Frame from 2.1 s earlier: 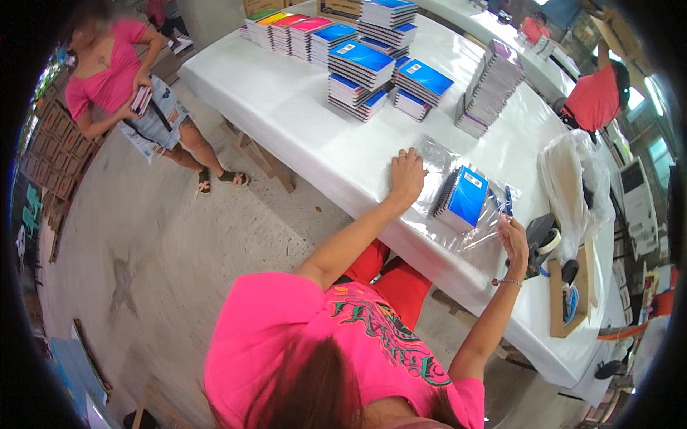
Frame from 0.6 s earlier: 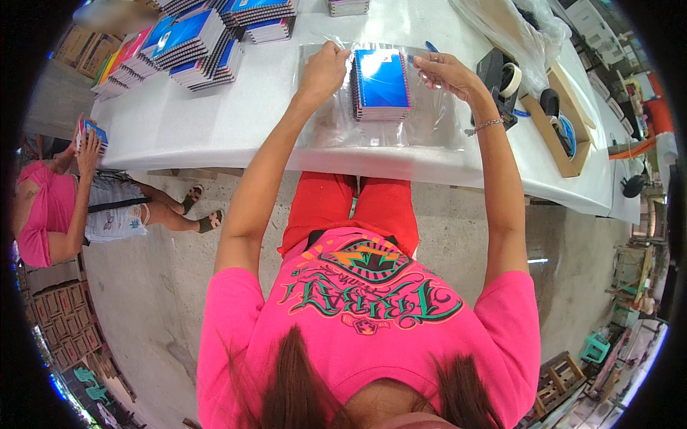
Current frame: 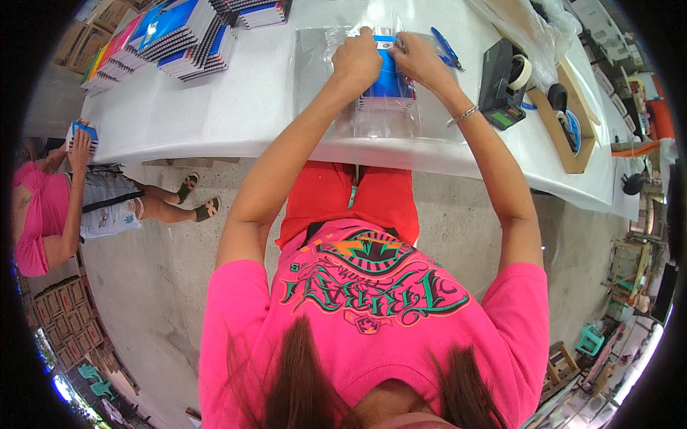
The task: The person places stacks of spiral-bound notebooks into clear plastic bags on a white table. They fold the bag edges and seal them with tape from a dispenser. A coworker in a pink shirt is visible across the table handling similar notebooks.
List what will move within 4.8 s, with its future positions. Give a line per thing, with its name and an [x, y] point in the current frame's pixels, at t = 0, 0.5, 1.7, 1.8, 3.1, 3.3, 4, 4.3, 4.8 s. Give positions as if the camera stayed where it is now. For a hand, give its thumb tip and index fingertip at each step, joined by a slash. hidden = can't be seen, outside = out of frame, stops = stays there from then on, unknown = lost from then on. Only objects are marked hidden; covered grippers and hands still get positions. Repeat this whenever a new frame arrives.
piece of clear tape: hidden hidden hidden hidden hidden hidden [514, 128] [511, 148] [381, 59]
left hand: [376, 43]/[365, 42] [370, 48]/[364, 49] [390, 98]/[383, 45] [390, 98]/[384, 45] [375, 77]/[368, 52] [380, 78]/[373, 52] unknown
right hand: [389, 50]/[399, 50] [391, 50]/[400, 52] [392, 49]/[400, 55] [392, 50]/[399, 55] [426, 62]/[440, 36] [526, 106]/[531, 111] [522, 120]/[514, 122] [515, 141]/[514, 146] [379, 58]/[389, 61]

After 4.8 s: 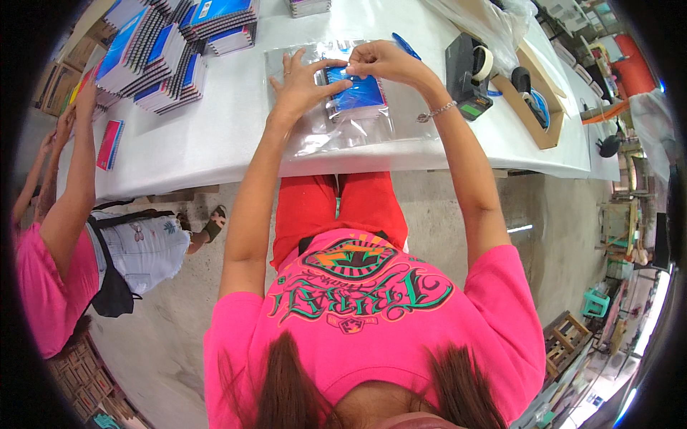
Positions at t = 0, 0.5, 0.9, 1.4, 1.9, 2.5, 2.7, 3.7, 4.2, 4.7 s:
left hand: [351, 91]/[338, 64] [344, 90]/[324, 64] [343, 65]/[325, 64] [344, 110]/[293, 50] [327, 27]/[324, 28] [354, 91]/[332, 54] [356, 90]/[338, 58] [329, 71]/[328, 63] [337, 66]/[331, 44] [342, 57]/[345, 49]
right hand: [346, 70]/[355, 72] [345, 78]/[373, 71] [367, 62]/[374, 53] [369, 98]/[389, 42] [418, 48]/[418, 38] [361, 96]/[385, 52] [371, 90]/[392, 50] [353, 84]/[355, 73] [366, 63]/[372, 34] [364, 64]/[354, 52]

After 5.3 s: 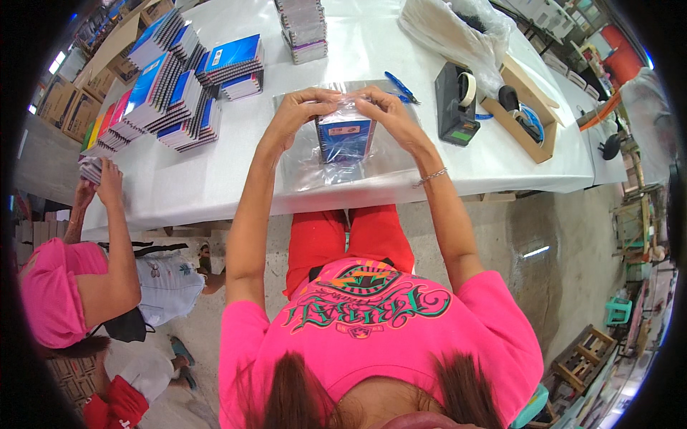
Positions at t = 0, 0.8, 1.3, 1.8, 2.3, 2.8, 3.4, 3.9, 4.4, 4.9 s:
stack of blue spiral notebooks: [345, 131] [349, 131] [350, 129] [352, 127] [351, 126] [348, 128] [351, 133] [350, 90] [352, 113] [336, 126]
clear plastic wrapper: [345, 130] [348, 132] [350, 132] [351, 130] [350, 129] [347, 131] [351, 136] [349, 90] [352, 113] [333, 123]
piece of clear tape: hidden hidden [475, 120] [474, 152] [364, 115] [360, 129] hidden hidden hidden hidden
left hand: [335, 105]/[338, 100] [340, 131]/[346, 116] [343, 128]/[351, 118] [347, 128]/[352, 120] [344, 129]/[349, 121] [345, 134]/[362, 112] [382, 133]/[383, 80] [334, 119]/[309, 81] [353, 134]/[315, 98] [312, 118]/[312, 101]
right hand: [357, 109]/[349, 100] [366, 125]/[370, 102] [477, 112]/[476, 121] [475, 146]/[474, 150] [366, 113]/[369, 131] [361, 130]/[366, 146] [327, 192]/[323, 194] [357, 116]/[366, 82] [363, 146]/[358, 109] [364, 113]/[357, 103]

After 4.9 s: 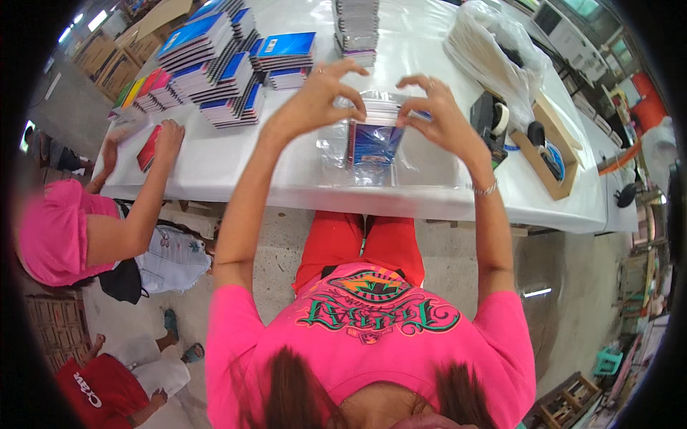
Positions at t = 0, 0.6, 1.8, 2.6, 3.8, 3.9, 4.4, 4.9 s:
left hand: [358, 120]/[361, 104] [375, 58]/[369, 48] [371, 127]/[373, 117] [377, 103]/[370, 87] [379, 143]/[352, 99] [378, 145]/[357, 105] [374, 131]/[374, 120] [376, 120]/[372, 116]
right hand: [407, 125]/[401, 114] [405, 67]/[405, 64] [384, 130]/[384, 116] [388, 111]/[385, 91] [405, 142]/[418, 107] [392, 148]/[410, 111] [385, 132]/[383, 121] [388, 119]/[384, 116]

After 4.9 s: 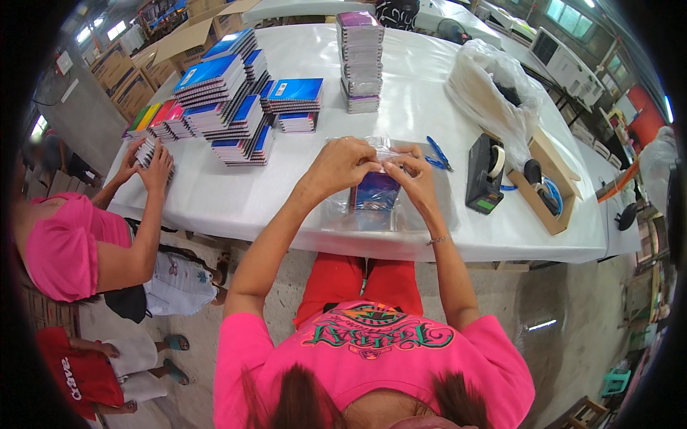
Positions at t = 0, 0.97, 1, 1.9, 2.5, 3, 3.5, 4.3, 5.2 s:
piece of clear tape: hidden hidden hidden hidden hidden hidden [498, 186] [496, 226] [382, 171]
left hand: [377, 168]/[373, 164] [370, 150]/[370, 121] [371, 151]/[368, 121] [375, 155]/[379, 154] [374, 175]/[379, 160] [374, 177]/[379, 166] [374, 176]/[382, 164] [373, 180]/[382, 166] [374, 182]/[382, 165]
right hand: [388, 167]/[385, 163] [389, 154]/[382, 147] [388, 153]/[381, 146] [384, 174]/[385, 152] [388, 175]/[388, 164] [490, 174]/[494, 175] [499, 182]/[499, 193] [496, 217]/[493, 222] [388, 169]/[395, 184]

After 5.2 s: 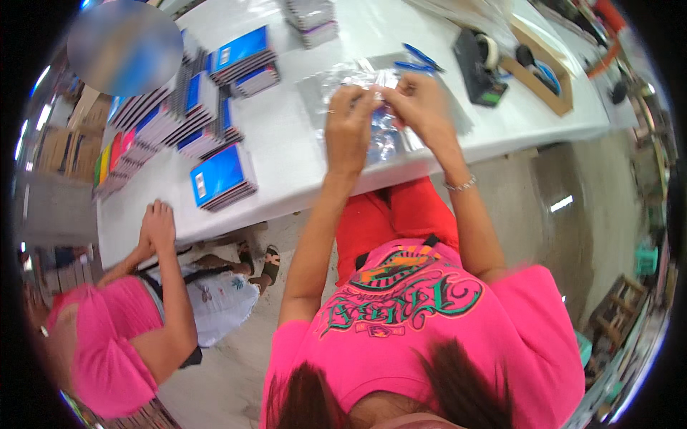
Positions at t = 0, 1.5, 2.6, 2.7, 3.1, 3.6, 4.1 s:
stack of blue spiral notebooks: [381, 116] [370, 51] outside stops
clear plastic wrapper: [381, 116] [370, 51] outside stops
stack of blue spiral notebooks: [223, 178] [223, 178] [223, 178] [223, 178] [227, 170] [234, 206] [329, 136]
left hand: [374, 107]/[376, 85] [332, 144]/[305, 129] [260, 193]/[245, 190] [241, 210]/[227, 211] [211, 207]/[216, 216] [223, 207]/[228, 201] [325, 145]/[290, 120]
right hand: [384, 88]/[397, 102] [379, 43]/[357, 13] [262, 124]/[257, 118] [251, 130]/[250, 130] [237, 147]/[241, 143] [255, 199]/[260, 184] [359, 147]/[341, 109]

